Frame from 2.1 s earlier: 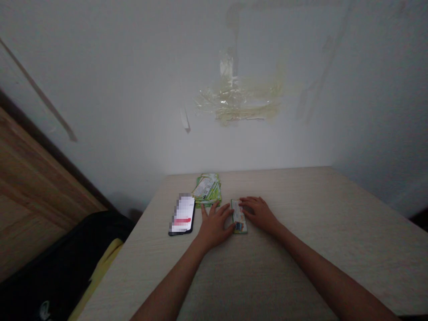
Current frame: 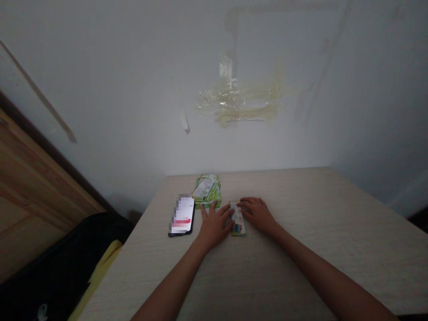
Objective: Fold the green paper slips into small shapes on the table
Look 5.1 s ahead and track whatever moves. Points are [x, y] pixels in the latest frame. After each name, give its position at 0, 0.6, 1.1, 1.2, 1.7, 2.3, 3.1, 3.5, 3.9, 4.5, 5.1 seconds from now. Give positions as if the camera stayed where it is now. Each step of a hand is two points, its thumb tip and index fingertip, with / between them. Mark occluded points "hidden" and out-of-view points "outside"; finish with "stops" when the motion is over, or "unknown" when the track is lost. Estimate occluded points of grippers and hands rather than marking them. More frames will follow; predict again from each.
right hand: [242, 210]/[237, 204] [243, 209]/[241, 202] [243, 206]/[243, 202] [243, 206]/[243, 203] [244, 206]/[243, 202] [245, 208]/[242, 204] [243, 206]/[240, 199] [243, 203]/[240, 195] [246, 199]/[242, 194] [240, 200]/[241, 200] [241, 206]/[240, 199]

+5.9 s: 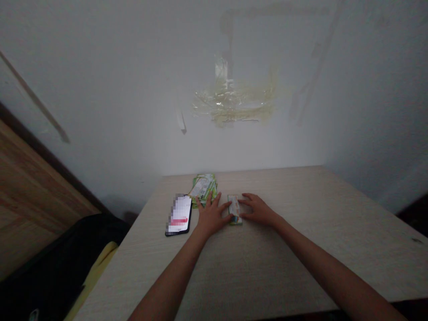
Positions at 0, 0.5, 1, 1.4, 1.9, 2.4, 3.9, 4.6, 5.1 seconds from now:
right hand: [241, 216]/[238, 200] [242, 221]/[239, 203] [243, 226]/[239, 205] [244, 217]/[240, 212] [242, 213]/[240, 212] [240, 205]/[239, 204] [240, 210]/[238, 199] [243, 223]/[239, 207] [243, 224]/[238, 210]

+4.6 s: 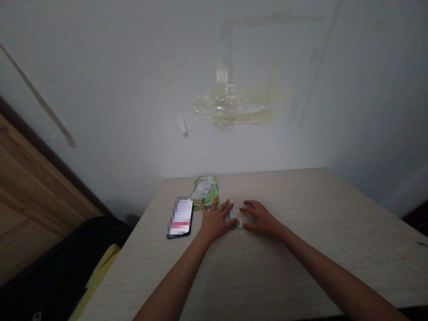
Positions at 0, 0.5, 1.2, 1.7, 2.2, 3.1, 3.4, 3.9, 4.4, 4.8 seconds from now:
left hand: [237, 220]/[235, 204] [233, 215]/[232, 204] [232, 219]/[232, 211] [234, 221]/[233, 212] [233, 214]/[233, 212] [227, 214]/[227, 201] [233, 217]/[231, 207] [233, 218]/[235, 213] [236, 235]/[235, 212] [236, 226]/[235, 214]
right hand: [244, 226]/[240, 210] [244, 227]/[239, 212] [248, 218]/[243, 211] [248, 218]/[243, 213] [248, 213]/[245, 212] [252, 215]/[245, 209] [247, 218]/[241, 213] [247, 224]/[242, 214] [257, 221]/[242, 213] [254, 221]/[243, 213]

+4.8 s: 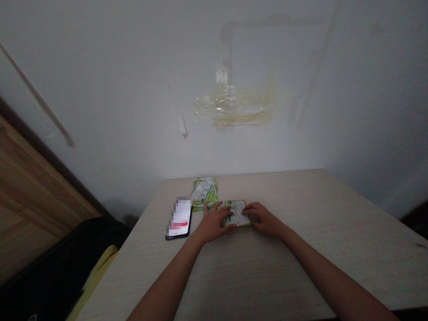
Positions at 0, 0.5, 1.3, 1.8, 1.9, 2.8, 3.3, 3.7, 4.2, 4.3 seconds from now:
left hand: [235, 227]/[235, 215] [233, 218]/[231, 210] [231, 215]/[234, 209] [234, 219]/[235, 211] [233, 219]/[234, 211] [233, 219]/[235, 212] [236, 219]/[235, 212] stops
right hand: [254, 221]/[242, 214] [250, 212]/[248, 213] [245, 214]/[241, 204] [243, 220]/[239, 212] [243, 221]/[239, 212] [245, 218]/[240, 218] [241, 212]/[243, 209] [241, 212]/[242, 211] [243, 210]/[243, 208] [243, 210]/[243, 209]

